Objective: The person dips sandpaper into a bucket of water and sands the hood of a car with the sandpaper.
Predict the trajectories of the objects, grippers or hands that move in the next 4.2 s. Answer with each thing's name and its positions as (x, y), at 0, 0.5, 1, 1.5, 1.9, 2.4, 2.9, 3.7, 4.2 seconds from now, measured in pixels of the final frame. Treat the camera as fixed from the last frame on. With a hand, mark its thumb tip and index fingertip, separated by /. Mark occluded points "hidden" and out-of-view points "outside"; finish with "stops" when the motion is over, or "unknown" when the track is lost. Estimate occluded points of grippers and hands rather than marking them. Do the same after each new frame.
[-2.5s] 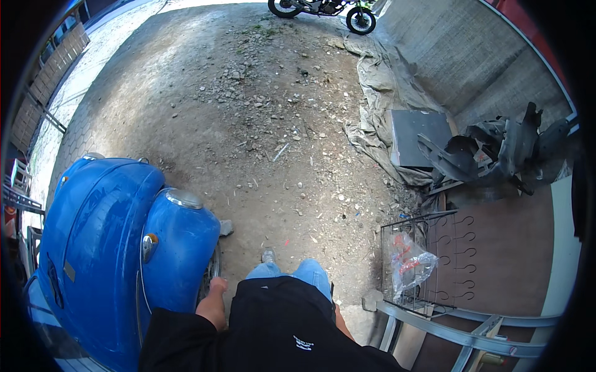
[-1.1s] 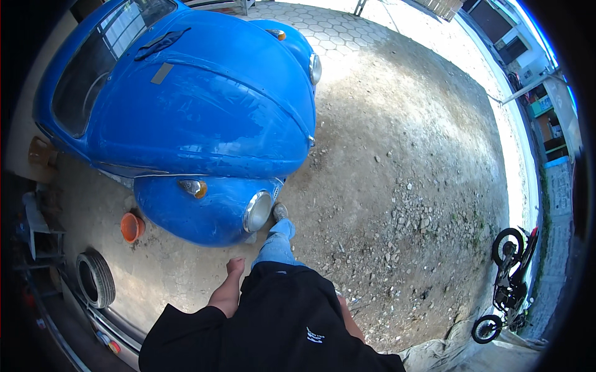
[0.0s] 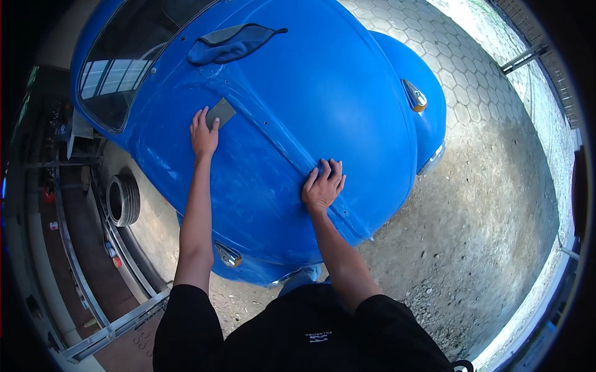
gray sandpaper sheet: (219, 114) (230, 104) (243, 140) (236, 124) (229, 120) (261, 157) (296, 201) (289, 204) (287, 205)
left hand: (216, 119)/(207, 108) (222, 106)/(217, 102) (262, 150)/(262, 131) (257, 133)/(254, 116) (252, 124)/(249, 107) (276, 156)/(280, 142) (288, 177)/(295, 169) (251, 191)/(242, 177) (248, 188)/(238, 175)
right hand: (317, 170)/(324, 161) (321, 170)/(328, 160) (326, 169)/(334, 160) (330, 171)/(339, 162) (331, 169)/(338, 161) (321, 159)/(331, 151) (299, 197)/(301, 185) (301, 207)/(300, 190) (303, 209)/(294, 206)

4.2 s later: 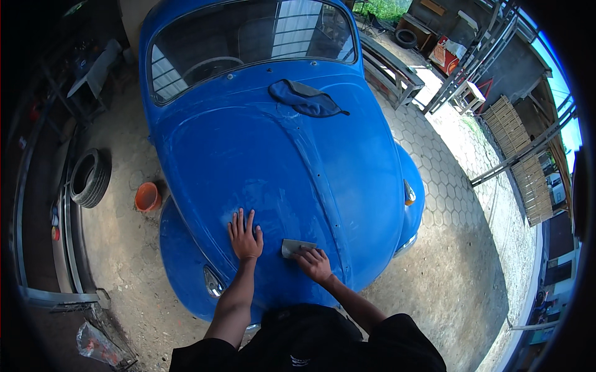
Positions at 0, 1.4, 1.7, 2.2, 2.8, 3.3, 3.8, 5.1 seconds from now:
gray sandpaper sheet: (298, 249) (318, 208) (300, 186) (262, 160) (289, 192) (333, 245) (329, 200) (277, 141)
right hand: (301, 260)/(295, 254) (320, 213)/(316, 206) (301, 194)/(294, 179) (258, 170)/(253, 155) (286, 204)/(278, 188) (326, 252)/(324, 236) (326, 211)/(322, 196) (269, 155)/(264, 142)

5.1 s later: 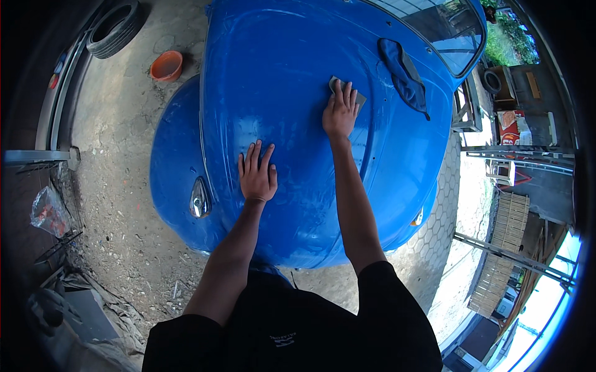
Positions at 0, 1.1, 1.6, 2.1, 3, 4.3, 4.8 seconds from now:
gray sandpaper sheet: (346, 93) (322, 151) (277, 137) (262, 156) (257, 161) (298, 221) (295, 205)
left hand: (270, 165)/(271, 146) (232, 169)/(222, 155) (234, 176)/(224, 161) (231, 175)/(222, 160) (228, 175)/(226, 158) (241, 167)/(234, 145) (280, 175)/(287, 156)
right hand: (330, 101)/(333, 85) (329, 152)/(336, 137) (273, 149)/(265, 133) (272, 166)/(258, 154) (266, 172)/(251, 166) (295, 233)/(297, 218) (287, 217)/(294, 200)

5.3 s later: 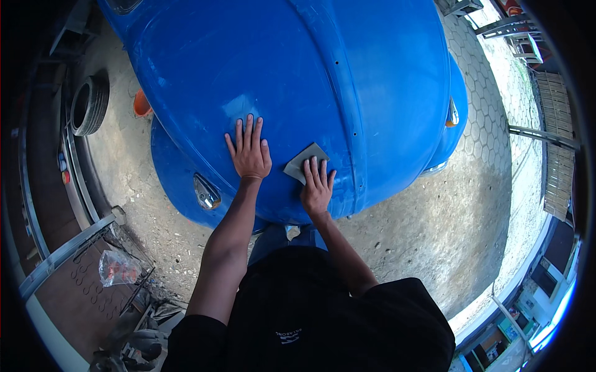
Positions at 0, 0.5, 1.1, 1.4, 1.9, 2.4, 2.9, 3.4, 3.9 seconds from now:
gray sandpaper sheet: (306, 164) (329, 164) (323, 121) (310, 126) (320, 178) (324, 173) (342, 199) (342, 200) (344, 176)
right hand: (310, 179)/(305, 161) (331, 175)/(332, 157) (324, 140)/(324, 118) (315, 144)/(313, 121) (317, 193)/(322, 175) (318, 192)/(320, 179) (333, 198)/(341, 197) (338, 195)/(352, 198) (327, 175)/(333, 175)

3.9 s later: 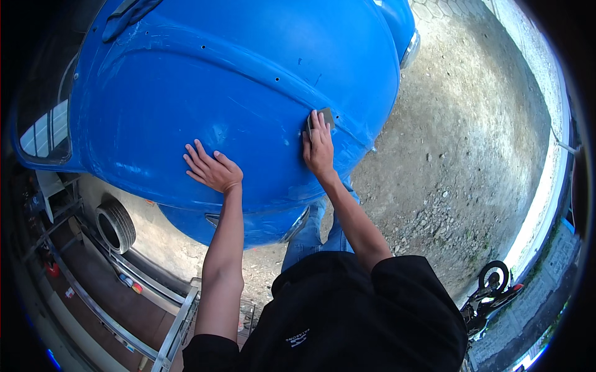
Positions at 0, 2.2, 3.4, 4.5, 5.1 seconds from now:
gray sandpaper sheet: (320, 121) (144, 70) (120, 111) (127, 154) (160, 59)
left hand: (215, 151)/(196, 140) (240, 155)/(225, 145) (243, 149)/(231, 137) (244, 150)/(232, 138) (243, 146)/(228, 134)
right hand: (304, 133)/(309, 128) (143, 88)/(143, 82) (125, 109)/(120, 116) (126, 149)/(123, 159) (174, 62)/(156, 77)

